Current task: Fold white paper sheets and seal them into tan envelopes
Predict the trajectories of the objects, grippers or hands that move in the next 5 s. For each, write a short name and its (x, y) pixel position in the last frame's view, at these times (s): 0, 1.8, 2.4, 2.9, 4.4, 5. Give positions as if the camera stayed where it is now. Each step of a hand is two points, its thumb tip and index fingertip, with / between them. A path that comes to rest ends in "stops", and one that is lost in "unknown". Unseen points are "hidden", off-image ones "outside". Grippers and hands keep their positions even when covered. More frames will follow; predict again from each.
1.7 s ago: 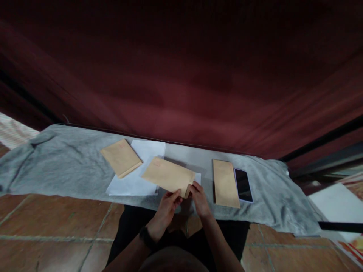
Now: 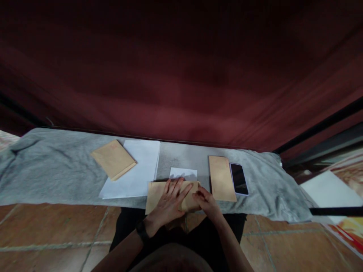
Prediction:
tan envelope: (172, 196) (186, 203) (189, 206) (179, 196) (148, 191) (162, 185)
folded white paper: (184, 175) (184, 175) (184, 175) (184, 175) (190, 160) (199, 173)
left hand: (183, 209)/(191, 186) (183, 217)/(193, 191) (180, 219)/(192, 190) (171, 203)/(180, 183) (141, 203)/(138, 181) (157, 197)/(153, 175)

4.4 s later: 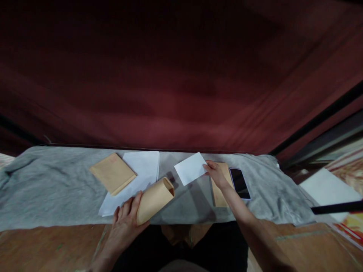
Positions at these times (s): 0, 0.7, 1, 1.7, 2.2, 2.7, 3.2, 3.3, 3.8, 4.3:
tan envelope: (150, 203) (163, 196) (166, 196) (175, 193) (181, 194) (184, 193) (183, 192) (184, 183) (184, 178) (182, 180)
folded white paper: (191, 168) (197, 180) (197, 184) (201, 185) (203, 186) (205, 186) hidden hidden hidden hidden
left hand: (143, 217)/(140, 193) (159, 209)/(154, 187) (161, 210)/(157, 187) (169, 206)/(170, 181) (175, 206)/(179, 183) (176, 205)/(182, 182) (177, 204)/(182, 182) (180, 199)/(177, 178) (191, 194)/(187, 189) (177, 191)/(176, 178)
right hand: (203, 165)/(202, 166) (211, 181)/(208, 181) (209, 185)/(209, 189) (207, 188)/(209, 194) (202, 194)/(201, 196) (200, 190)/(199, 194) unknown

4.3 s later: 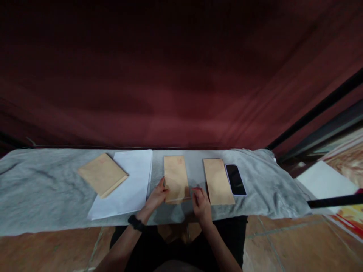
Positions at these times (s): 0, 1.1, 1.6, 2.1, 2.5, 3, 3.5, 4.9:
left hand: (170, 191)/(169, 177) (185, 179)/(187, 169) (183, 204)/(185, 190) (174, 200)/(180, 196) (171, 203)/(179, 192) (186, 183)/(187, 172) (184, 170)/(183, 161) (178, 193)/(183, 184)
right hand: (193, 195)/(191, 191) (187, 198)/(182, 192) (189, 198)/(183, 193) (188, 198)/(184, 194) (179, 211)/(177, 198) (183, 210)/(181, 197) (183, 208)/(180, 195) (180, 197)/(176, 198)

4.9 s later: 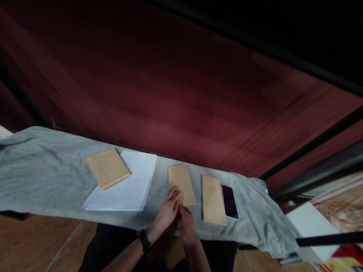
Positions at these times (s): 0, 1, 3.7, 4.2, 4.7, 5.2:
tan envelope: (181, 184) (177, 187) (213, 196) stops
white paper sheet: (130, 182) (130, 182) (130, 182) (130, 182) (130, 184) (163, 192)
left hand: (176, 201)/(182, 193) (187, 179)/(187, 170) (207, 210)/(207, 205) (147, 202)/(140, 191) (131, 203)/(136, 201) (178, 218)/(185, 210)
right hand: (179, 204)/(174, 205) (178, 214)/(181, 199) (220, 227)/(218, 214) (197, 223)/(196, 210) (176, 226)/(171, 216) (184, 202)/(182, 198)

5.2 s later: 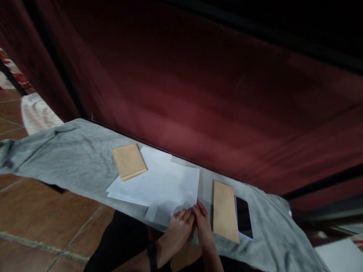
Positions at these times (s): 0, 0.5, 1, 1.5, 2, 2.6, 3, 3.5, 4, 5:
white paper sheet: (175, 193) (185, 194) stops
left hand: (187, 222)/(195, 215) (192, 227)/(195, 215) (187, 206)/(193, 194) (183, 181)/(182, 172) (190, 176)/(193, 169) (181, 177)/(180, 168) (181, 202)/(183, 190) (170, 219)/(173, 203) (178, 225)/(185, 212) (166, 209)/(170, 210)
right hand: (195, 207)/(193, 202) (202, 208)/(200, 202) (200, 203)/(203, 194) (194, 187)/(198, 180) (193, 174)/(192, 169) (200, 182)/(205, 175) (189, 203)/(194, 192) (194, 210)/(203, 199) (184, 215)/(187, 202) (208, 228)/(205, 212)

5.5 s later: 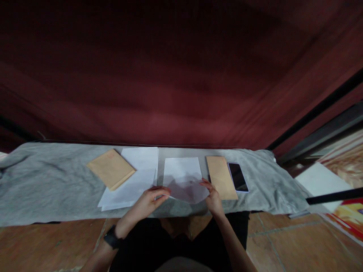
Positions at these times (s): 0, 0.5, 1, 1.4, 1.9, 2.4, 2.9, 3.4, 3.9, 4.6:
left hand: (167, 197)/(170, 197) (160, 197)/(168, 183) (153, 201)/(171, 192) (167, 195)/(174, 186) (178, 196)/(180, 182) (174, 193)/(171, 180) (173, 188)/(170, 175) (180, 178)/(182, 166) (174, 172)/(170, 162) (179, 171)/(177, 162)
right hand: (204, 194)/(199, 185) (201, 195)/(198, 187) (207, 204)/(197, 192) (193, 193)/(190, 183) (181, 198)/(184, 185) (191, 196)/(197, 183) (194, 194)/(199, 181) (184, 178)/(186, 168) (191, 174)/(196, 165) (191, 171)/(194, 163)

